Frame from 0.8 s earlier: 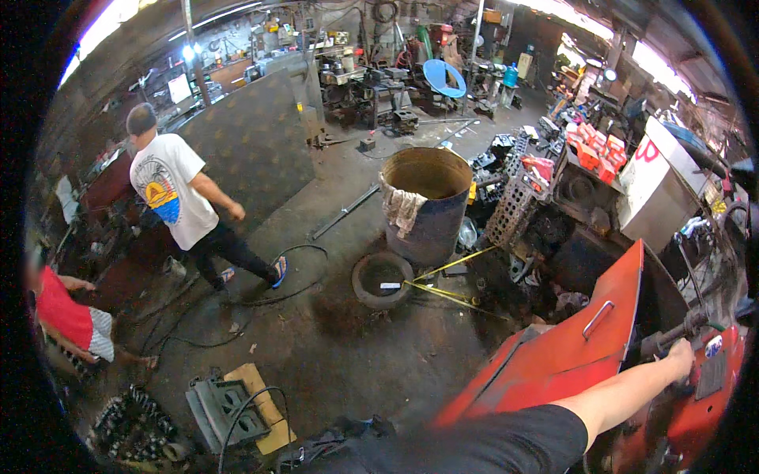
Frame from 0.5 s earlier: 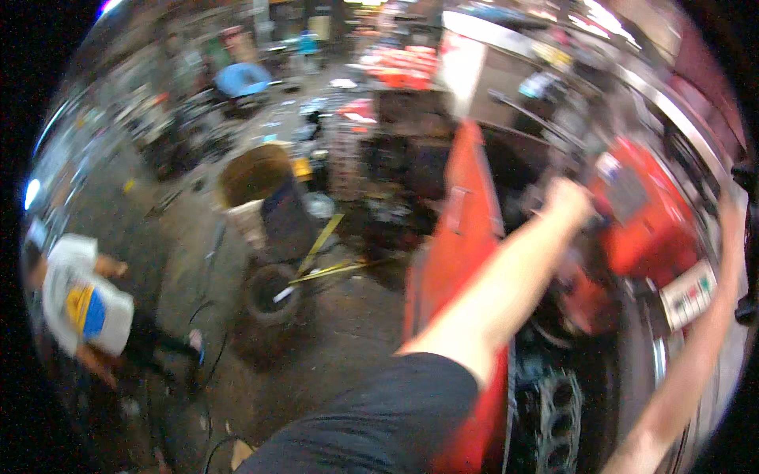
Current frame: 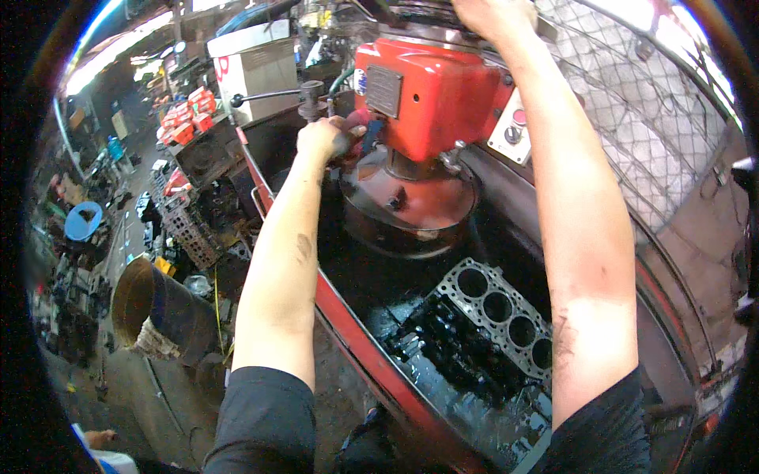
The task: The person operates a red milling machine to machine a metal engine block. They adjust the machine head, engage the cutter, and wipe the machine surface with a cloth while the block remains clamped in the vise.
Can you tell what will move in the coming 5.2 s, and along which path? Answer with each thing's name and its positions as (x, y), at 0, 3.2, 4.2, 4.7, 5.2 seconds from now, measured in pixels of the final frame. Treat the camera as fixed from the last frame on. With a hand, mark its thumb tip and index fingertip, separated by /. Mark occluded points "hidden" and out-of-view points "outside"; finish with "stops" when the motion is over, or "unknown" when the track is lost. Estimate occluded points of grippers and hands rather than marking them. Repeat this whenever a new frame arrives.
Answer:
red milling machine head: (423, 101) (698, 369) (705, 401) (706, 392) (694, 356)
left hand: (367, 130)/(343, 132) outside/(644, 473) outside outside (626, 473)/(636, 464)

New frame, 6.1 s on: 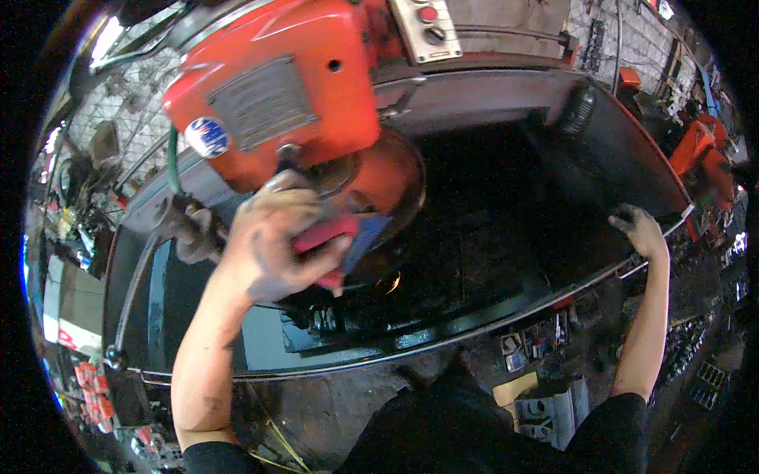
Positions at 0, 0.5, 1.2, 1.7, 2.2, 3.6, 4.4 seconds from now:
red milling machine head: (285, 97) (223, 130) (162, 168) (141, 186) (132, 202) (125, 215) (133, 198)
red and blue cloth: (338, 241) (221, 257) (154, 249) (133, 260) (126, 267) (112, 290) (131, 269)
left hand: (338, 245)/(326, 224) (219, 259)/(203, 215) (169, 241)/(143, 256) (143, 252)/(127, 274) (133, 260)/(120, 276) (114, 281)/(114, 294) (132, 261)/(125, 280)
right hand: (613, 219)/(623, 209) (623, 226)/(624, 218) (630, 192)/(630, 192) (626, 193)/(631, 195) (640, 213)/(647, 207) (633, 210)/(642, 209) (449, 115)/(439, 88)

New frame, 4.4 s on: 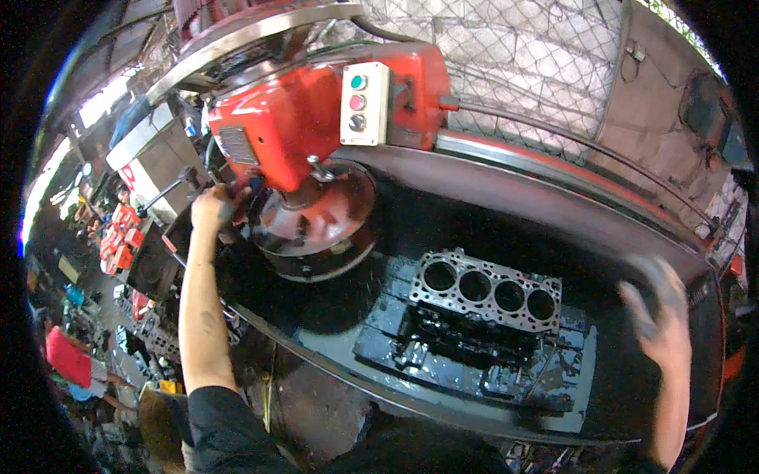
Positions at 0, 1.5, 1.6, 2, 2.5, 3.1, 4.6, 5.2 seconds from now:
red metal splash guard panel: (409, 405) (489, 436) (501, 432) (543, 436) outside (425, 454) (424, 413) (424, 413)
red and blue cloth: (240, 196) hidden hidden hidden hidden hidden hidden (435, 413)
metal wrench: hidden hidden hidden hidden (522, 360) (522, 360) (519, 367) (556, 392)
left hand: (246, 190)/(226, 199) (214, 257)/(222, 250) (219, 255)/(219, 241) (376, 378)/(377, 346) outside outside outside (435, 406)/(442, 389)
right hand: (633, 294)/(640, 266) (666, 433)/(685, 419) (664, 428)/(682, 412) (682, 407)/(683, 406) (673, 443)/(678, 423) outside (512, 381)/(517, 378) (555, 399)/(559, 398)

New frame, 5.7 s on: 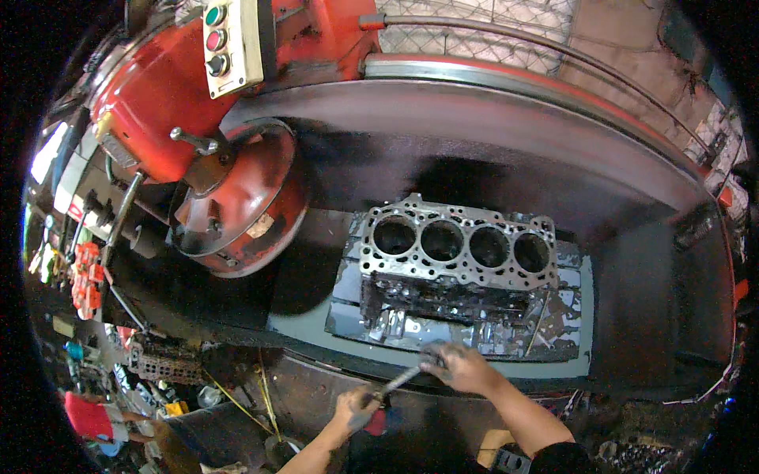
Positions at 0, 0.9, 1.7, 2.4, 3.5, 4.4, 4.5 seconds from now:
red and blue cloth: (377, 419) (353, 245) (353, 233) (353, 238) hidden (526, 323) (514, 313)
metal wrench: (401, 379) (377, 210) (381, 209) (382, 210) hidden (588, 287) (589, 285)
left hand: (376, 399)/(375, 392) (364, 219)/(354, 227) (369, 213)/(358, 216) (371, 218)/(356, 221) (344, 269)/(345, 278) (512, 305)/(511, 295) (499, 294)/(497, 286)
right hand: (430, 365)/(433, 348) (495, 256)/(508, 234) (494, 259)/(506, 236) (495, 261)/(506, 237) (482, 258)/(499, 236) (570, 299)/(557, 298) (578, 294)/(565, 294)

